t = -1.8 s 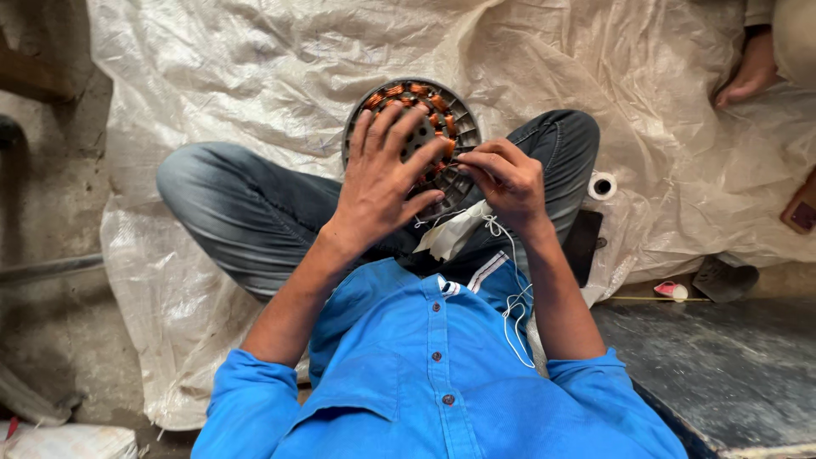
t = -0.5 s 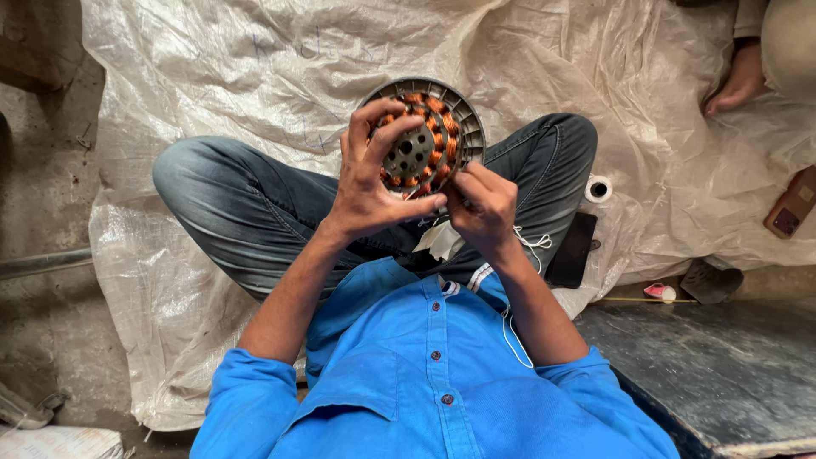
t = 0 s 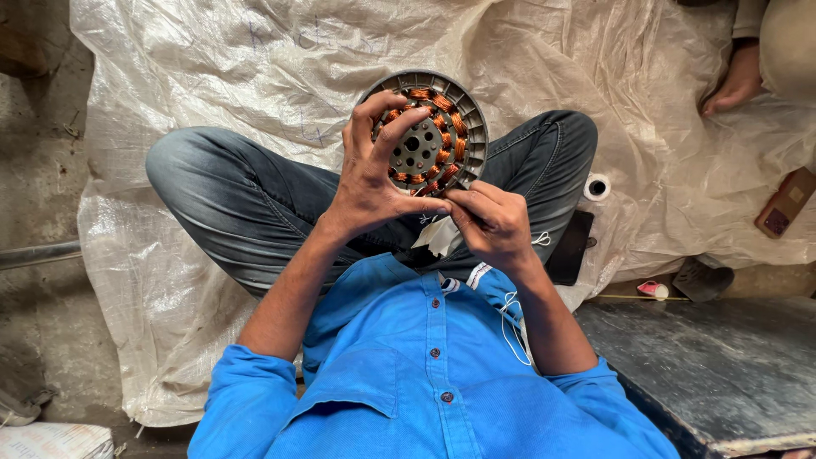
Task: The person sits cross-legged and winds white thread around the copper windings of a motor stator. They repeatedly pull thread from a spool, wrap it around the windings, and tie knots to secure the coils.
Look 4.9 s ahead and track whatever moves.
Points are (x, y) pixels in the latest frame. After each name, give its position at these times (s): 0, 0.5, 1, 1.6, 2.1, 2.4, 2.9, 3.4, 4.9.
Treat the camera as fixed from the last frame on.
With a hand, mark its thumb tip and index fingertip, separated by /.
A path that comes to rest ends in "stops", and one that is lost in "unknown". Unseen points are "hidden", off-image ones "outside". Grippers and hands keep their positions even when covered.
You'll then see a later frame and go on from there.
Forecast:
copper-wound motor stator: (414, 142) (420, 150) (411, 148) (415, 162) (417, 155) (422, 156) (414, 152) stops
white thread: (509, 306) (516, 297) (510, 315) (506, 306) (519, 284) (520, 284) (517, 294) (511, 313) (533, 246)
left hand: (451, 216)/(424, 112) (446, 206)/(437, 142) (440, 204)/(447, 169) (417, 169)/(429, 156) (463, 203)/(447, 151) (455, 214)/(470, 173) (447, 205)/(456, 175) (445, 206)/(456, 175) (449, 198)/(459, 171)
right hand: (448, 205)/(449, 195) (456, 172)/(457, 163) (459, 159)/(466, 155) (463, 158)/(469, 154) (466, 147)/(474, 141) (469, 140)/(476, 134) (476, 158)/(484, 155) (472, 160)/(476, 156) (462, 187)/(468, 182)

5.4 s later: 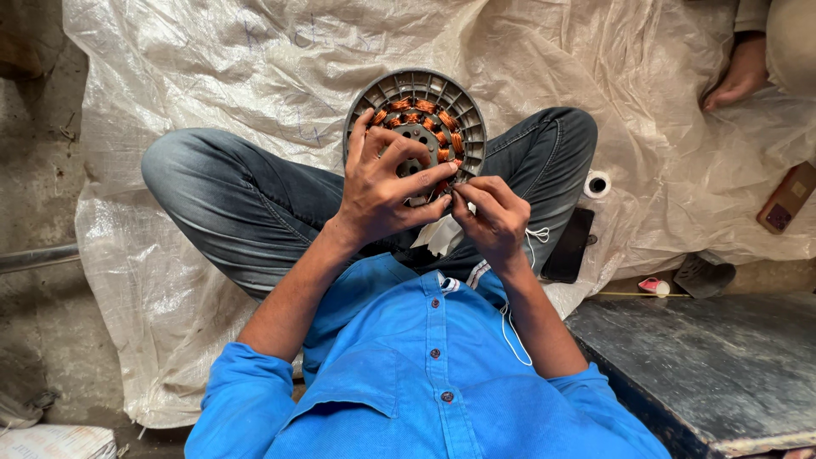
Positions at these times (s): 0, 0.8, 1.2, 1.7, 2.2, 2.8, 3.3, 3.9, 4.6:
white thread: (532, 242) (532, 241) (505, 307) (512, 293) (509, 301) (511, 291) (513, 291) (522, 229) (511, 229)
left hand: (445, 195)/(453, 169) (437, 200)/(441, 165) (439, 193)/(448, 164) (443, 193)/(452, 166) (444, 193)/(445, 166) (443, 194)/(451, 164) (439, 190)/(451, 159) (384, 187)/(391, 174) (422, 199)/(427, 178)
right hand: (455, 189)/(458, 181) (452, 190)/(455, 182) (450, 180)/(458, 176) (456, 187)/(457, 178) (454, 168)/(460, 165) (468, 162)/(470, 157) (460, 166)/(467, 158) (418, 212)/(437, 196) (425, 229)/(432, 229)

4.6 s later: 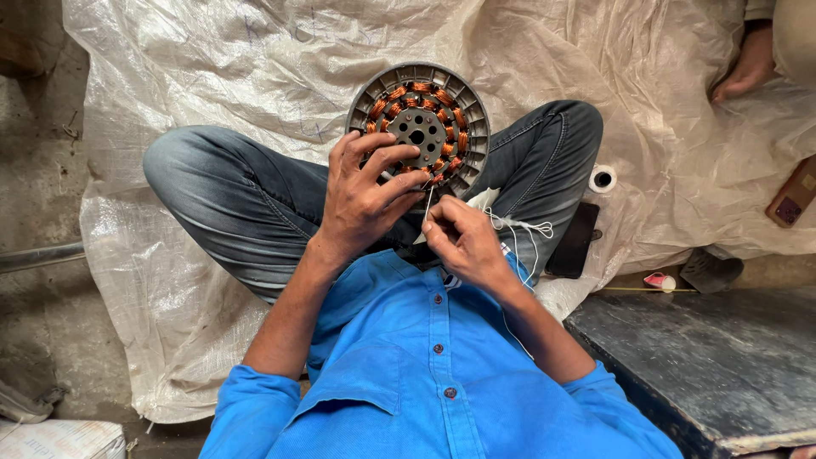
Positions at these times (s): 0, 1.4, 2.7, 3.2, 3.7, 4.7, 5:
white thread: (513, 226) (508, 237) (425, 291) (415, 287) (441, 290) (444, 291) (430, 290)
left hand: (422, 196)/(426, 175) (428, 198)/(427, 186) (436, 270)/(428, 249) (416, 239)/(399, 231) (248, 243)/(227, 250) (428, 220)/(429, 224) (417, 217)/(415, 223)
right hand: (426, 227)/(432, 226) (419, 244)/(431, 248) (429, 252)/(420, 226) (446, 240)/(452, 229) (508, 211)/(515, 204) (456, 200)/(467, 195) (453, 167)/(463, 165)

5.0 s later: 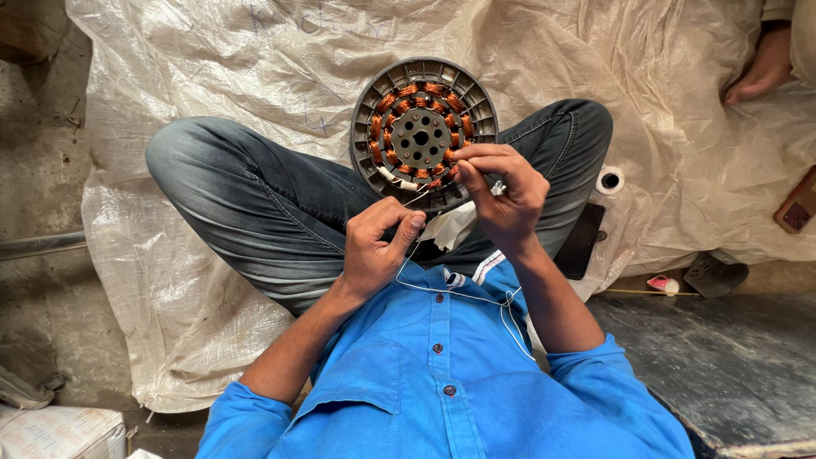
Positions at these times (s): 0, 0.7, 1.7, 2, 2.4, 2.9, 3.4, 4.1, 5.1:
white thread: (433, 289) (431, 290) (459, 294) (401, 243) (415, 248) (408, 255) (469, 184) (346, 191) (410, 184)
left hand: (422, 215)/(419, 221) (423, 221)/(419, 227) (438, 244)/(436, 233) (454, 255)/(451, 241) (477, 325)/(486, 309) (474, 347)/(480, 338) (341, 218)/(368, 223) (209, 220)/(239, 233) (261, 203)/(286, 216)
right hand: (460, 165)/(471, 163) (442, 159)/(454, 159) (433, 206)/(437, 182) (391, 343)/(361, 332) (408, 362)/(391, 328) (455, 238)/(447, 229) outside/(793, 187) (498, 193)/(518, 161) (586, 180)/(575, 189)

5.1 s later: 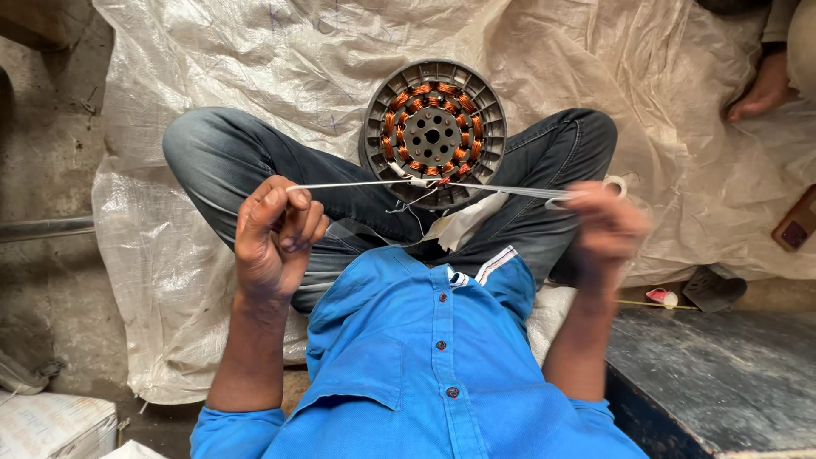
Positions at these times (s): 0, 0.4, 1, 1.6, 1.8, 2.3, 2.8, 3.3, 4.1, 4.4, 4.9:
white thread: (421, 182) (404, 181) (471, 185) (485, 181) (486, 185) (511, 189) (514, 183) (497, 178) (502, 180) (531, 180) (410, 140)
left hand: (274, 195)/(298, 208) (329, 218)/(349, 229) (342, 227)/(359, 233) (311, 225)/(338, 226) (322, 239)/(349, 235) (336, 201)/(361, 202) (346, 55)/(340, 45) (415, 189)/(409, 178) (426, 201)/(416, 193) (409, 211)/(410, 188) (408, 204)/(408, 189)
right hand: (592, 186)/(581, 194) (535, 191)/(549, 159) (647, 175)/(664, 160) (683, 169)/(672, 176) (681, 167)/(689, 175) (434, 210)/(422, 194) (432, 206)/(429, 196) (429, 214)/(432, 205) (436, 219)/(429, 210) (428, 199)/(424, 190) (426, 165)/(428, 155)

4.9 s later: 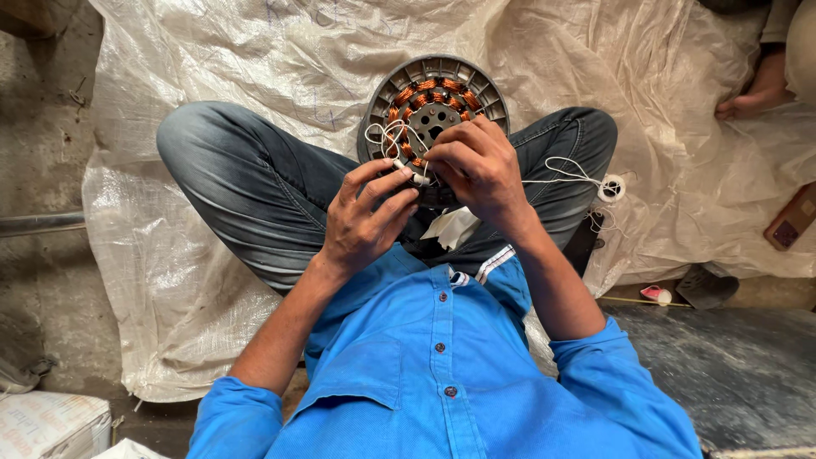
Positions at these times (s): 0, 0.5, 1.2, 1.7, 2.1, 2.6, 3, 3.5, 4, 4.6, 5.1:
copper-wound motor stator: (435, 131) (433, 131) (438, 132) (436, 131) (439, 132) (437, 130) (437, 131) (434, 131) (448, 122) stops
white thread: (414, 140) (412, 144) (440, 166) (457, 247) (453, 217) (483, 253) (462, 216) (520, 267) (553, 259) (542, 263) (537, 262)
left hand: (411, 205)/(412, 190) (427, 198)/(431, 177) (435, 193)/(439, 176) (435, 191)/(438, 176) (434, 193)/(439, 176) (435, 193)/(438, 178) (434, 193)/(437, 177) (433, 194)/(436, 177) (434, 183)/(437, 166) (432, 182)/(438, 170) (442, 225)/(452, 209)
right hand: (430, 166)/(432, 155) (421, 137)/(428, 128) (463, 186)/(484, 162) (501, 344)/(490, 332) (447, 208)/(462, 193) (526, 310)/(522, 282) (446, 210)/(459, 198) (428, 248)/(435, 240) (445, 238)/(446, 238) (449, 230)/(441, 244) (440, 268)/(447, 258)

